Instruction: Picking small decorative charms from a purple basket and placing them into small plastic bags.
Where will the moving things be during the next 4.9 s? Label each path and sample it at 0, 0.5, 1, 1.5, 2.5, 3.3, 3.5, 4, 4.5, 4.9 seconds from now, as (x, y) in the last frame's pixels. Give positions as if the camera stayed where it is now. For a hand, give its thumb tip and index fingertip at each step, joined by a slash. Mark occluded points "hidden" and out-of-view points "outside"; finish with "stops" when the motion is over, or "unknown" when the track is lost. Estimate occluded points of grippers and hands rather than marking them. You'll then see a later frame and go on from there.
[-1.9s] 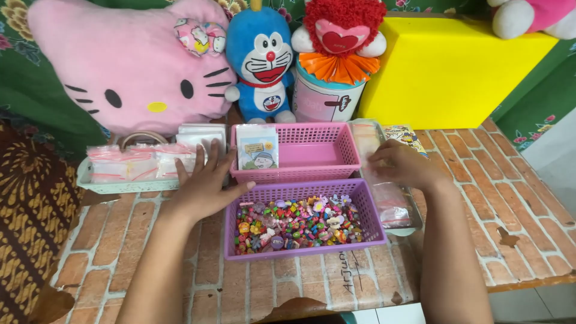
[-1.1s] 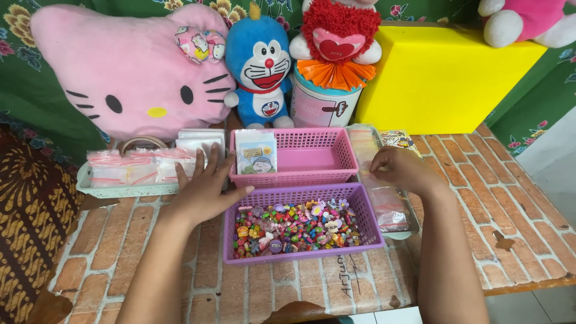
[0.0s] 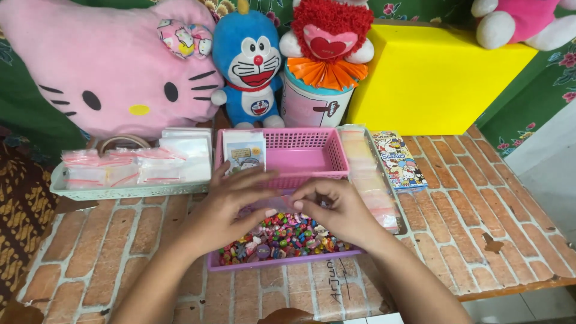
left hand: (268, 215)/(279, 198) (272, 206)/(274, 205) (268, 209)/(276, 198) (271, 202)/(275, 172) (285, 212)/(288, 183) (283, 208)/(282, 184) (282, 210)/(281, 189) (272, 216)/(274, 193) (252, 217)/(257, 185) (286, 233)/(285, 188)
right hand: (297, 206)/(291, 201) (294, 203)/(292, 197) (294, 201)/(288, 193) (299, 201)/(297, 197) (290, 211)/(291, 209) (287, 213)/(284, 212) (287, 214)/(283, 212) (284, 218)/(278, 218) (299, 205)/(295, 205) (284, 220)/(282, 218)

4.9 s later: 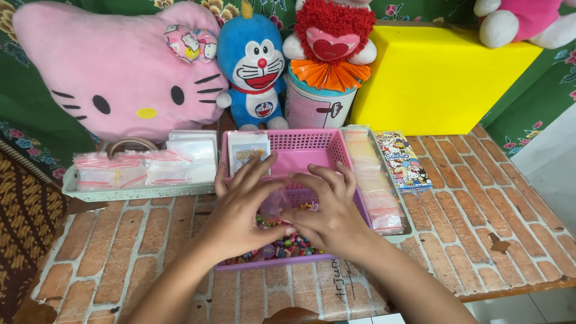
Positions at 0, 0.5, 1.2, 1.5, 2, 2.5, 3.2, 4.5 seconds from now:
small clear zip bag: (274, 203) (267, 204) (261, 201) (262, 199) (264, 201) (270, 203) stops
white flower charm with yellow center: hidden hidden hidden hidden (300, 194) (294, 196) (284, 205) (273, 206)
left hand: (288, 231)/(286, 186) (276, 219)/(280, 190) (270, 215)/(276, 191) (274, 214)/(276, 190) (273, 214)/(278, 190) (278, 213)/(277, 191) stops
right hand: (285, 219)/(283, 217) (296, 205)/(287, 204) (315, 214)/(306, 213) (312, 218)/(311, 214) (303, 195)/(298, 193) (300, 205)/(294, 192) (291, 210)/(285, 201) (301, 204)/(291, 206)

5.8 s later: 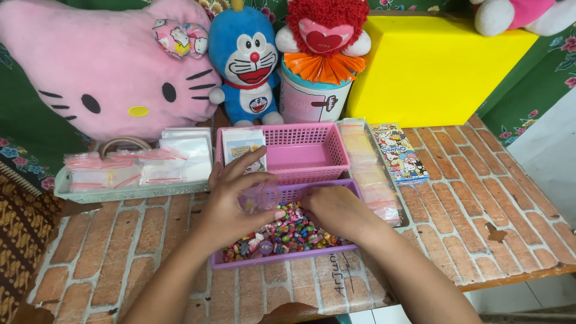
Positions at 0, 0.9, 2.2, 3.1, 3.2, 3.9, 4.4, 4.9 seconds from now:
small clear zip bag: (259, 197) (260, 195) (269, 205) (266, 202) (266, 201) (256, 195) stops
left hand: (278, 213)/(275, 179) (278, 211)/(275, 176) (281, 217)/(280, 188) (278, 215)/(278, 184) (276, 212)/(275, 183) (265, 206)/(265, 177) stops
right hand: (309, 211)/(307, 212) (308, 215)/(305, 214) (293, 210)/(288, 212) (296, 217)/(278, 218) (297, 210)/(281, 213) (301, 215)/(291, 213) (301, 215)/(297, 212) (292, 201)/(302, 202)

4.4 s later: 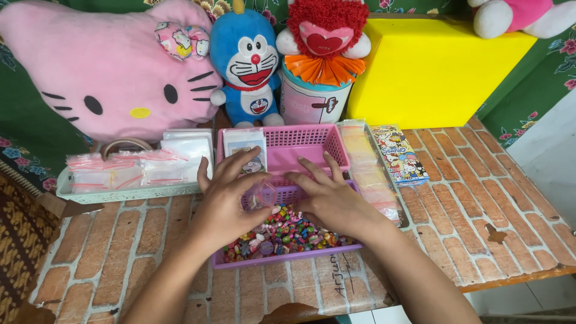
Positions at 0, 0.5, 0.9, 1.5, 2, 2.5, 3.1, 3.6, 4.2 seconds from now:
small clear zip bag: (259, 196) (261, 198) (266, 201) (271, 204) (271, 205) (270, 209) (270, 207) (259, 200) (259, 200)
pale pink flower charm: hidden (291, 199) (287, 198) (284, 204) (280, 207) hidden hidden hidden hidden
left hand: (270, 208)/(269, 179) (270, 208)/(270, 180) (275, 213)/(275, 185) (278, 216)/(278, 188) (277, 217)/(278, 189) (280, 224)/(281, 195) (279, 220)/(278, 193) (271, 213)/(270, 185) (271, 212)/(269, 185)
right hand: (303, 216)/(298, 213) (294, 202)/(304, 203) (291, 200)/(293, 199) (289, 206)/(290, 205) (288, 209)/(289, 207) (286, 211)/(286, 209) (292, 208)/(291, 206) (307, 203)/(301, 206) (309, 214)/(303, 217)

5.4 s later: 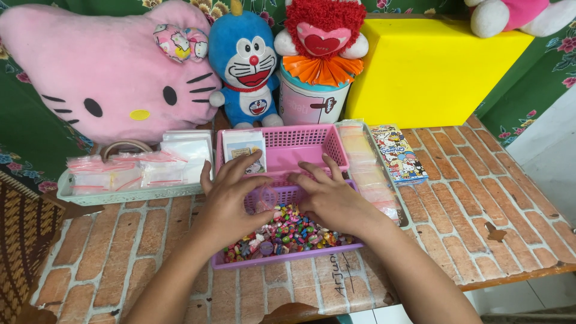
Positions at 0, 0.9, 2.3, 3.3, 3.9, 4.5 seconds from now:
small clear zip bag: (259, 200) (269, 204) (255, 189) (259, 190) (260, 191) (273, 209)
left hand: (271, 213)/(270, 184) (280, 219)/(276, 190) (269, 204)/(264, 172) (273, 208)/(266, 174) (275, 208)/(267, 173) (283, 225)/(281, 194)
right hand: (305, 215)/(304, 215) (291, 206)/(292, 206) (298, 212)/(300, 213) (305, 223)/(307, 221) (302, 209)/(302, 213) (292, 205)/(291, 205)

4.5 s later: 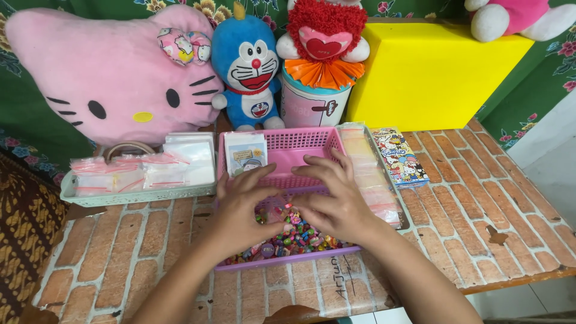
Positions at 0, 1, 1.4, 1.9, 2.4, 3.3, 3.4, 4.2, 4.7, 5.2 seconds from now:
small clear zip bag: (274, 211) (280, 212) (282, 204) (284, 204) (287, 206) (292, 193) (291, 194) (290, 200) (286, 191) (290, 197)
bright pink flower charm: (286, 212) (280, 220) (278, 211) (284, 209) (287, 211) (292, 201) (290, 201) (290, 205) (286, 198) (290, 202)
left hand: (283, 227)/(281, 196) (284, 214)/(283, 196) (278, 201)/(277, 197) (276, 196)/(277, 196) (291, 222)/(288, 201) (289, 218)/(285, 206) (288, 217)/(285, 206) (291, 212)/(290, 198) (290, 211)/(285, 202) (286, 208)/(281, 200)
right hand: (292, 206)/(292, 207) (295, 207)/(292, 210) (310, 195)/(293, 189) (295, 200)/(294, 196) (296, 200)/(294, 198) (295, 204)/(293, 198) (295, 203)/(290, 198) (293, 208)/(297, 202) (291, 209)/(285, 190) (290, 208)/(288, 199)

